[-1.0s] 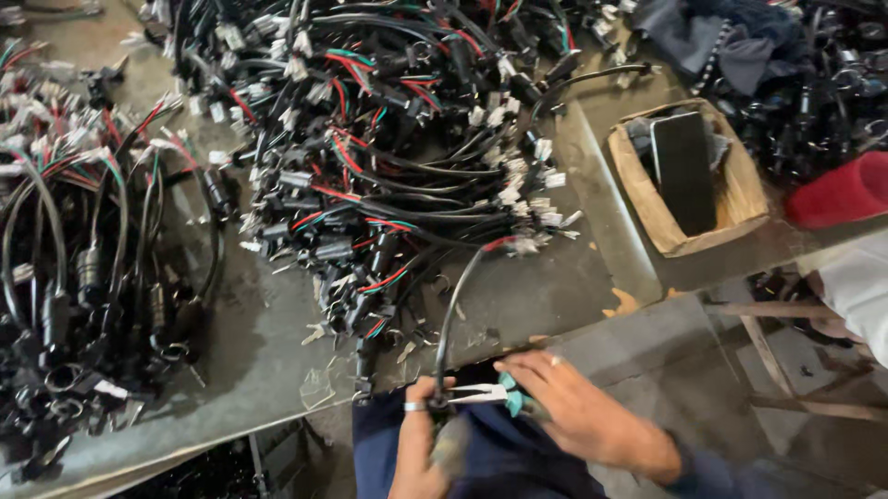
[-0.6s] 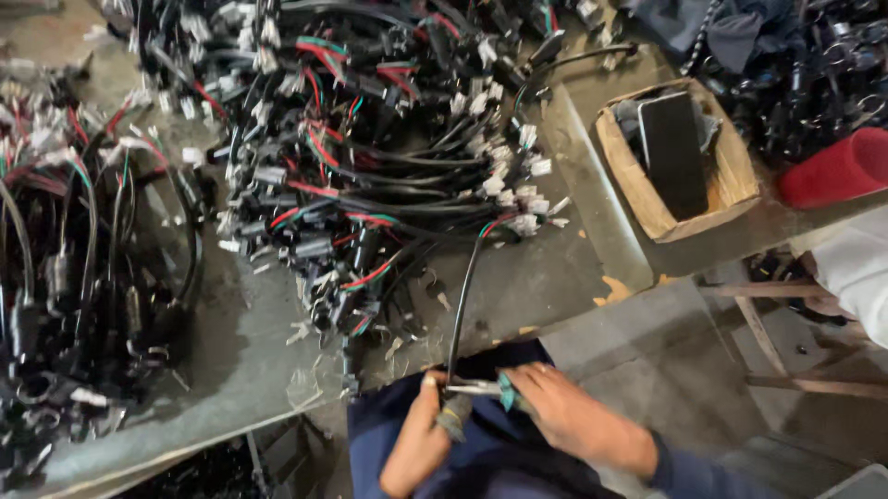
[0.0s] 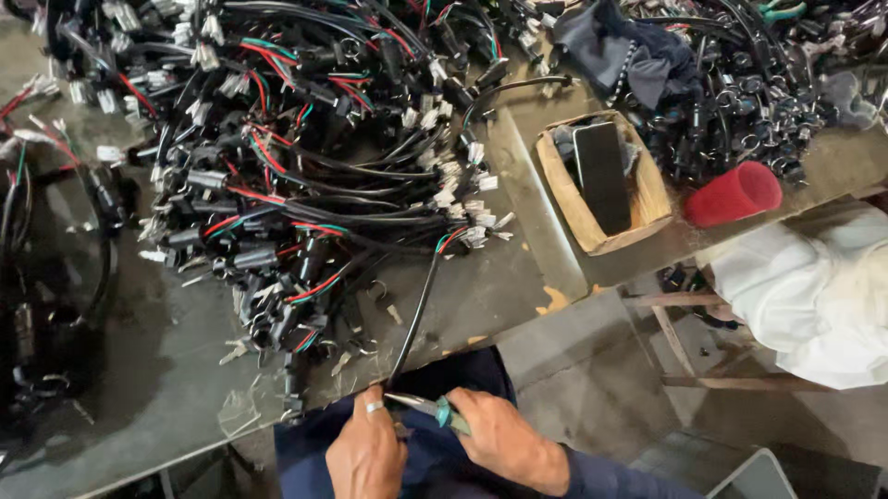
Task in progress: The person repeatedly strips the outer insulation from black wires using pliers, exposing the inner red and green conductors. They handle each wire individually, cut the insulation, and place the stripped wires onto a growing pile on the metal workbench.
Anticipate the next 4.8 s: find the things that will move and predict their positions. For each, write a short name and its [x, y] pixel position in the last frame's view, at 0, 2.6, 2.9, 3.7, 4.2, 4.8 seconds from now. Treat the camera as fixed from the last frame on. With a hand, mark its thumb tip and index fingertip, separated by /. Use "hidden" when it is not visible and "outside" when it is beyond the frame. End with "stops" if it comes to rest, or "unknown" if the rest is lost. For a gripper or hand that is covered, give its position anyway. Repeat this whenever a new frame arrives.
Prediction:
teal-handled long-nose pliers: [440, 412] [480, 258] stops
black cable with key switch: hidden hidden hidden hidden [499, 367] [493, 344]
left hand: [394, 427]/[378, 370] [156, 358]/[135, 316] [235, 214]/[250, 138] [233, 172]/[232, 106] [457, 413]/[454, 390] [443, 414]/[447, 404]
right hand: [456, 418]/[453, 400] [706, 177]/[707, 133] [456, 292]/[440, 261] [588, 247]/[562, 201] [569, 349]/[525, 352] [568, 265]/[535, 285]

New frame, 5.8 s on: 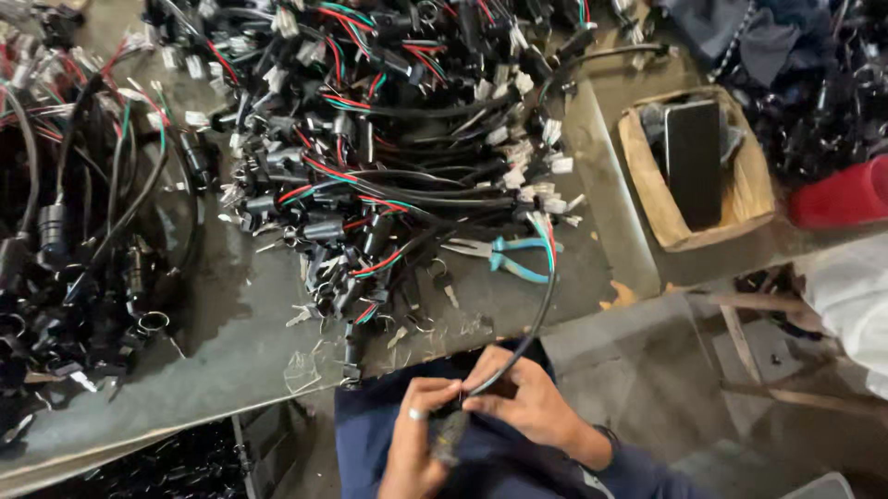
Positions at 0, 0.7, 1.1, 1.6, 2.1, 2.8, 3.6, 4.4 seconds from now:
teal-handled long-nose pliers: [498, 254] [498, 254] [498, 254] [498, 254] [503, 257] [473, 407] [479, 379] [472, 399]
black cable with key switch: [531, 334] [472, 323] [481, 327] [494, 336] [431, 288] [479, 348] [441, 307] [452, 308]
left hand: [461, 423]/[457, 387] [425, 397]/[414, 371] [438, 391]/[445, 372] [452, 390]/[448, 367] [401, 376]/[395, 362] [419, 398]/[433, 382] [440, 396]/[438, 379] [415, 414]/[410, 368]
right hand: [464, 406]/[467, 393] [447, 427]/[428, 394] [462, 416]/[450, 398] [450, 427]/[445, 405] [488, 274]/[514, 232] [496, 419]/[470, 379] [508, 393]/[487, 362] [482, 419]/[473, 387]

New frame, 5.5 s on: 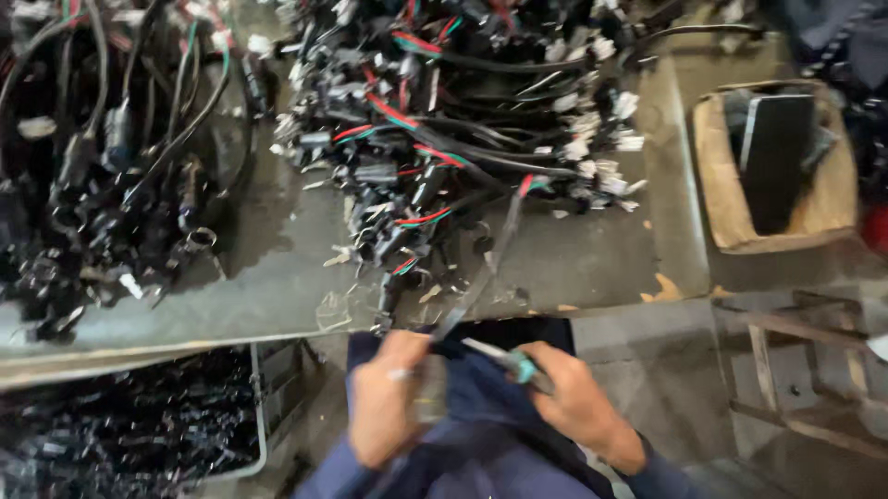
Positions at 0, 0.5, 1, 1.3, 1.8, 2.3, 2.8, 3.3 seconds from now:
teal-handled long-nose pliers: [519, 365] [541, 247] [560, 235] stops
black cable with key switch: hidden hidden [601, 258] [573, 360] [592, 358] [560, 317] [578, 305] [583, 334]
left hand: [419, 378]/[426, 337] [310, 169]/[338, 82] [487, 348]/[508, 323] [507, 393]/[521, 365] [512, 409]/[520, 385] [496, 380]/[504, 370] [506, 373]/[510, 370] [492, 391]/[489, 358]
right hand: [530, 387]/[519, 352] [563, 292]/[555, 256] [621, 257]/[549, 237] [697, 325]/[644, 346] [756, 285]/[696, 302] [693, 269]/[620, 241] [526, 357]/[517, 342] [496, 375]/[504, 365]

